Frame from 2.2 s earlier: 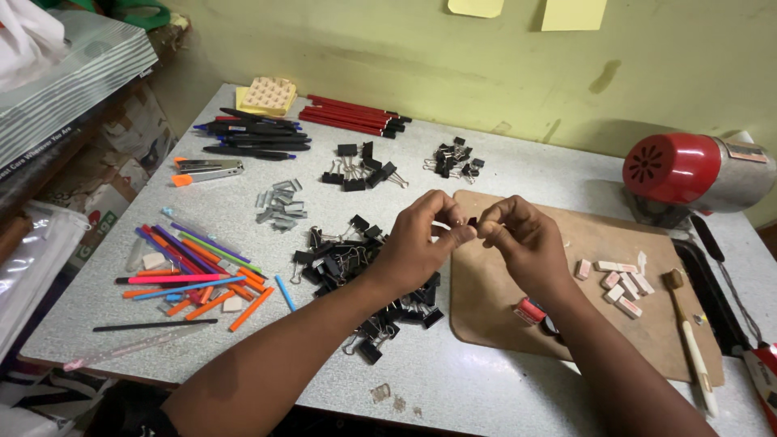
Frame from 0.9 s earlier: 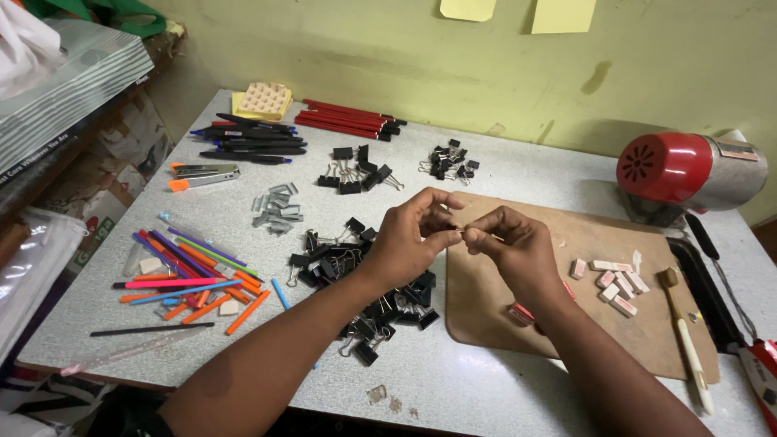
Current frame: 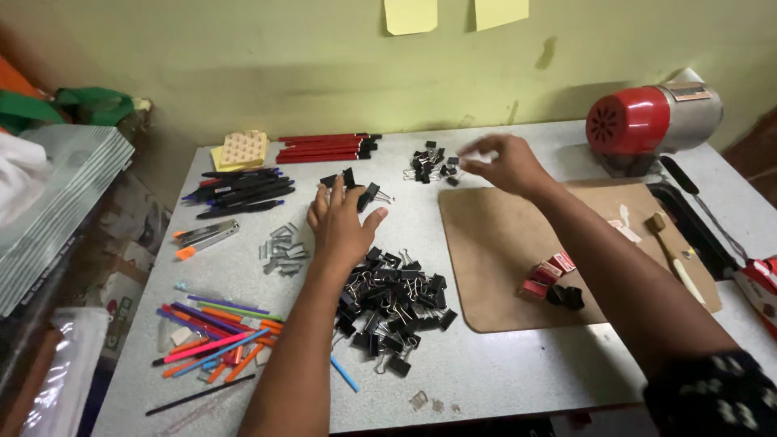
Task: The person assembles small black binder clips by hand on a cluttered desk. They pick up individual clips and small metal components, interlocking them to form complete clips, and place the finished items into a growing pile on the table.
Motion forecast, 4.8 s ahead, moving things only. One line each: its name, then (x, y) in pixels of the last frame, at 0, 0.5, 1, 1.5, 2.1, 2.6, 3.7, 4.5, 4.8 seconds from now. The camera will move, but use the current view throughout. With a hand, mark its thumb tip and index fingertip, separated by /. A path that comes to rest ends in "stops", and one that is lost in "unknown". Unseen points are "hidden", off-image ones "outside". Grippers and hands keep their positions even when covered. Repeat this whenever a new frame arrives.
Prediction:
bunch of small black binder clips: (431, 165) (407, 164) (448, 155) (478, 159) (513, 163) stops
bunch of medium black binder clips: (357, 189) (357, 189) (357, 189) (354, 188) (339, 202) (387, 215) (406, 219) stops
black binder clip with wire handles: hidden hidden hidden hidden hidden (372, 219) (373, 190) (377, 196) (380, 197)
left hand: (385, 212)/(362, 191) (382, 211)/(359, 197) (382, 211)/(360, 199) (356, 213)/(344, 186) (327, 207)/(319, 189) (378, 228)/(370, 215) (380, 197)/(382, 176) (384, 207)/(384, 184) (383, 213)/(385, 190)
right hand: (462, 169)/(463, 158) (395, 178)/(402, 158) (440, 157)/(448, 148) (479, 155)/(489, 142) (338, 221)/(327, 198) (394, 235)/(380, 199) (395, 184)/(388, 166) (402, 181)/(393, 175) (403, 184)/(397, 179)

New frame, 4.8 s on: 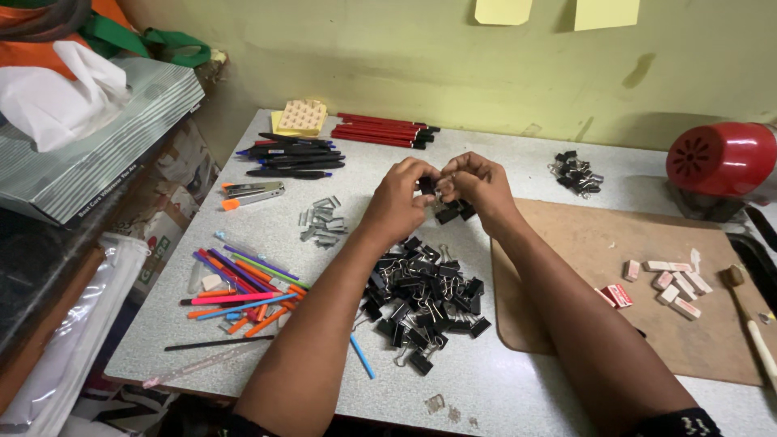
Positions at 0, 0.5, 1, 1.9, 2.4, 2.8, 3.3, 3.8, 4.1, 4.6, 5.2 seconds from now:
black binder clip with wire handles: (427, 185) (429, 182) (422, 164) (441, 172) (454, 190) (429, 181) (427, 181) (419, 174) (411, 175) (423, 185) (450, 167)
left hand: (428, 201)/(435, 177) (433, 192)/(434, 183) (409, 157)/(415, 163) (430, 165)/(432, 159) (449, 197)/(451, 166) (442, 192)/(440, 160) (437, 183)/(430, 177) (433, 175)/(418, 170) (425, 176)/(418, 173) (439, 190)/(436, 184) (405, 180)/(406, 173)
right hand: (454, 176)/(449, 169) (452, 170)/(448, 162) (450, 168)/(452, 162) (447, 183)/(458, 177) (455, 197)/(462, 190) (438, 190)/(439, 188) (435, 184)/(435, 183) (437, 181)/(433, 175) (431, 179)/(429, 176) (454, 190)/(452, 187) (444, 179)/(450, 163)

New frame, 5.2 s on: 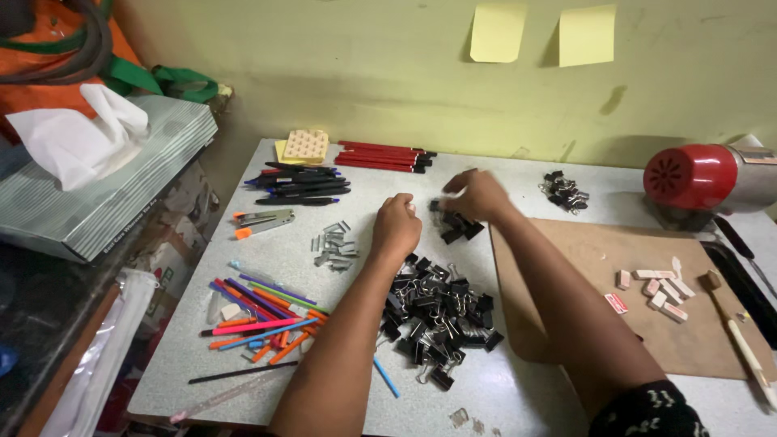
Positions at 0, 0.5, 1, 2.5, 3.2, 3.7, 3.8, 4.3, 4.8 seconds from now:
black binder clip with wire handles: (453, 192) (470, 178) stops
black binder clip with wire handles: hidden (425, 221) (423, 190) (421, 198) (439, 201) (446, 216) (448, 219) (450, 213) (441, 189)
left hand: (410, 207)/(409, 199) (427, 227)/(422, 218) (420, 196)/(414, 192) (403, 200)/(410, 193) (426, 200)/(428, 194) (440, 215)/(415, 167) (443, 219)/(420, 171) (446, 212)/(439, 181) (455, 209)/(443, 207)
right hand: (445, 204)/(449, 189) (430, 224)/(433, 210) (428, 200)/(426, 180) (439, 200)/(442, 197) (445, 187)/(439, 192) (451, 214)/(455, 209) (453, 216)/(458, 208) (455, 211)/(459, 206) (448, 187)/(448, 186)

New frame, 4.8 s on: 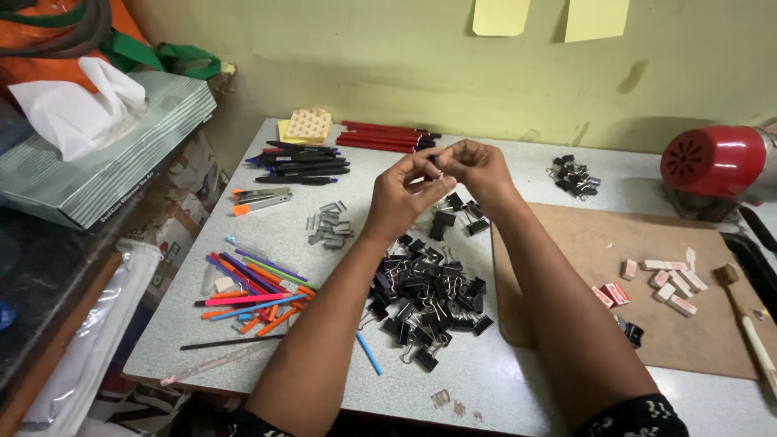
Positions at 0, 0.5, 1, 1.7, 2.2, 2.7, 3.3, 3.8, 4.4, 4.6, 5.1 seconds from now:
black binder clip with wire handles: (435, 163) (412, 160) (431, 177) (491, 160) stops
black binder clip with wire handles: (453, 200) (453, 200) (453, 200) (453, 200) (451, 196) (452, 195) (437, 180) (433, 172) (420, 178) stops
black binder clip with wire handles: (444, 218) (444, 218) (444, 218) (441, 218) (437, 216) (428, 206) stops
left hand: (447, 183)/(435, 181) (420, 168)/(406, 142) (433, 185)/(433, 154) (445, 235)/(444, 199) (443, 245)/(439, 194) (421, 229)/(429, 193) (439, 196)/(429, 178) (429, 176)/(427, 158) (420, 177)/(418, 170) stops
right hand: (444, 161)/(445, 160) (429, 170)/(424, 157) (447, 180)/(443, 176) (508, 167)/(498, 167) (453, 207)/(453, 188) (453, 205)/(451, 190) (440, 191)/(442, 183) (434, 172)/(432, 168) (437, 167)/(430, 157) (438, 167)/(427, 157) (435, 163)/(436, 160)

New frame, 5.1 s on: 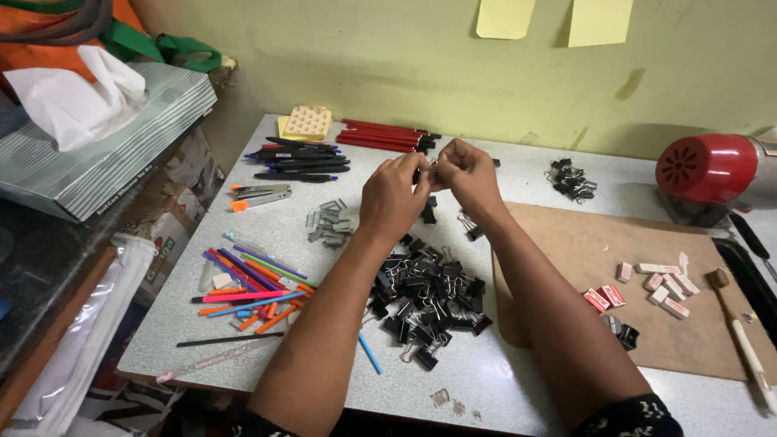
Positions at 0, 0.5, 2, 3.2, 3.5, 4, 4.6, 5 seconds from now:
black binder clip with wire handles: (420, 175) (428, 152) (419, 161) (424, 159) (416, 165) (417, 169) (428, 177) (399, 173)
left hand: (427, 174)/(422, 167) (419, 156)/(416, 156) (407, 154)/(402, 141) (422, 167)/(412, 147) (420, 170)/(422, 149) (433, 178)/(429, 162) (430, 186)/(428, 172) (413, 175)/(403, 169)
right hand: (438, 164)/(439, 161) (445, 158)/(444, 157) (425, 172)/(431, 164) (437, 171)/(441, 171) (426, 171)/(427, 172) (437, 175)/(433, 169) (443, 170)/(438, 172) (429, 180)/(428, 180)

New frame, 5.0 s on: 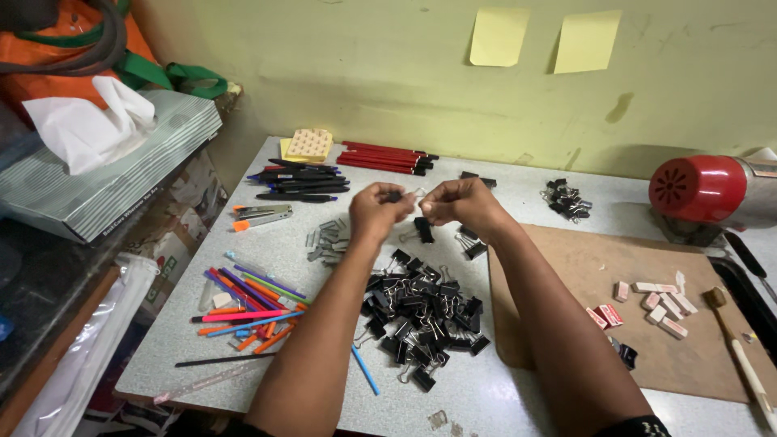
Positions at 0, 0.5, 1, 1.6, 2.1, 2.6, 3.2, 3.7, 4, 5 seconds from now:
black binder clip with wire handles: (396, 197) (431, 200) (458, 193) (492, 183) stops
black binder clip with wire handles: (422, 223) (422, 223) (422, 223) (420, 213) (417, 204) (419, 205) hidden hidden hidden (417, 193)
left hand: (410, 198)/(401, 193) (438, 217)/(419, 194) (398, 236)/(407, 219) (402, 241)/(404, 223) (427, 201)/(424, 204) (418, 190)/(418, 198) (413, 189)/(412, 195) (416, 197)/(417, 200) (401, 195)/(410, 201) (415, 200)/(409, 176)
right hand: (426, 203)/(424, 203) (450, 192)/(451, 193) (469, 203)/(471, 189) (440, 233)/(438, 217) (436, 203)/(435, 196) (420, 202)/(414, 187) (417, 203)/(420, 198) (418, 200)/(424, 201) (411, 208)/(419, 208) (430, 177)/(426, 188)

